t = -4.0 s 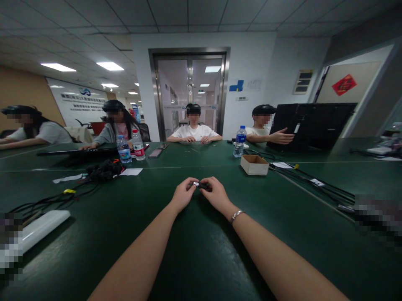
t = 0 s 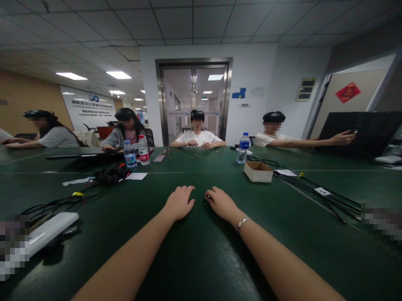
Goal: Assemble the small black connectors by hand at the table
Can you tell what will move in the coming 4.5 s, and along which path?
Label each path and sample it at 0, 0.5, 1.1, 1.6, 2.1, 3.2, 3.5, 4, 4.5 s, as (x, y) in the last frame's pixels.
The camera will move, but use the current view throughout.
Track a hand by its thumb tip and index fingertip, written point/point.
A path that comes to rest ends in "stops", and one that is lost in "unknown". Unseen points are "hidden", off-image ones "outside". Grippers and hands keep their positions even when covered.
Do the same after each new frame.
left hand: (194, 200)/(196, 190) (202, 198)/(205, 192) (201, 197)/(199, 190) (202, 197)/(201, 193) (201, 192)/(201, 193) (201, 190)/(199, 187) (200, 190)/(200, 195) (202, 192)/(202, 195) (203, 195)/(202, 191)

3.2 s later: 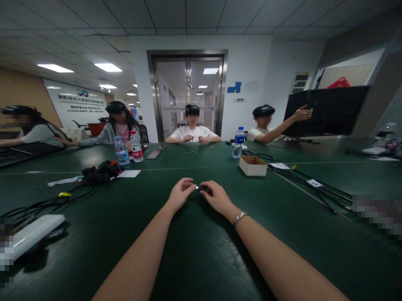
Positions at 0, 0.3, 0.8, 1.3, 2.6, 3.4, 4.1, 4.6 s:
left hand: (195, 186)/(193, 183) (194, 186)/(194, 191) (196, 188)/(196, 191) (197, 191)/(196, 187) (197, 190)/(197, 189) (195, 189)/(195, 186) (195, 188)/(196, 191) (195, 187)/(194, 185)

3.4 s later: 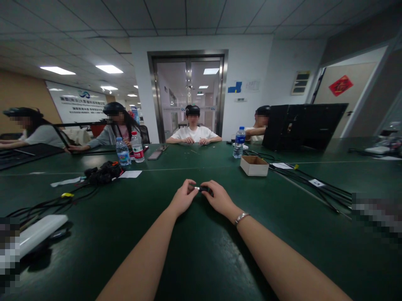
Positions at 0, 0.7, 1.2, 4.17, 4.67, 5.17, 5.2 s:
small silver connector insert: (197, 188) (198, 188) (198, 188) hidden hidden (82, 227) (81, 228)

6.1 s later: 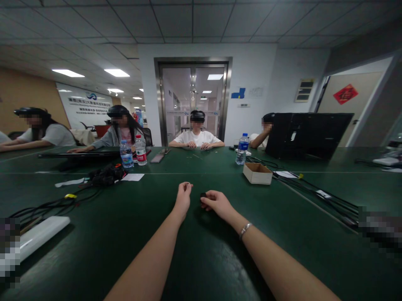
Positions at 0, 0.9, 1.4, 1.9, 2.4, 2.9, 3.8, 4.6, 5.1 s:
small silver connector insert: (190, 185) (197, 193) (197, 195) (198, 195) (198, 196) (199, 194) (199, 196) (195, 196) (199, 193)
left hand: (191, 185)/(191, 184) (199, 194)/(197, 191) (200, 195)/(198, 192) (201, 194)/(198, 194) (199, 190)/(196, 198) (200, 196)/(198, 193) (198, 194)/(198, 193) (195, 187)/(193, 201) (197, 190)/(198, 191)

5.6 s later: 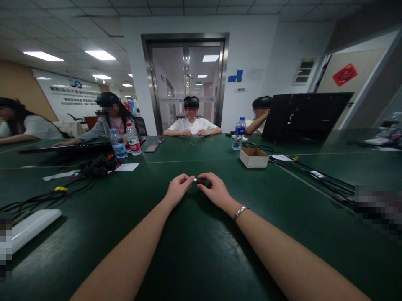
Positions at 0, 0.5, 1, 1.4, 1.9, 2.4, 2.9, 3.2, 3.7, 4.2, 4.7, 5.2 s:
left hand: (194, 177)/(191, 183) (194, 176)/(189, 186) (196, 181)/(195, 178) (193, 178)/(194, 175) (195, 182)/(197, 179) (195, 182)/(197, 180) (194, 179)/(192, 188) (193, 176)/(188, 190) (196, 180)/(195, 182) (200, 185)/(199, 180) (196, 177)/(194, 183) (197, 183)/(197, 180)
right hand: (199, 185)/(197, 179) (198, 185)/(197, 179) (199, 184)/(197, 179) (198, 183)/(195, 181) (198, 183)/(196, 185) (198, 185)/(195, 187) (197, 187)/(195, 185) (197, 188)/(194, 184) (198, 183)/(196, 182) (201, 176)/(200, 188) stops

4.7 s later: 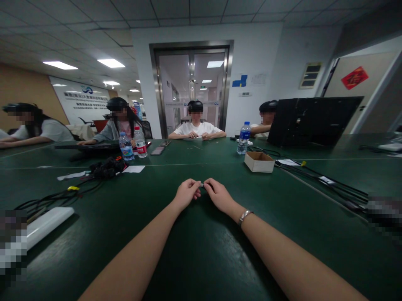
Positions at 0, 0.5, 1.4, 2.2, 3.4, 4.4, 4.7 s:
left hand: (201, 181)/(200, 186) (203, 186)/(203, 184) (196, 178)/(197, 190) (198, 185)/(198, 188) (198, 181)/(196, 189) (199, 181)/(194, 192) (200, 182)/(196, 189)
right hand: (205, 184)/(204, 188) (206, 182)/(207, 189) (199, 191)/(198, 187) stops

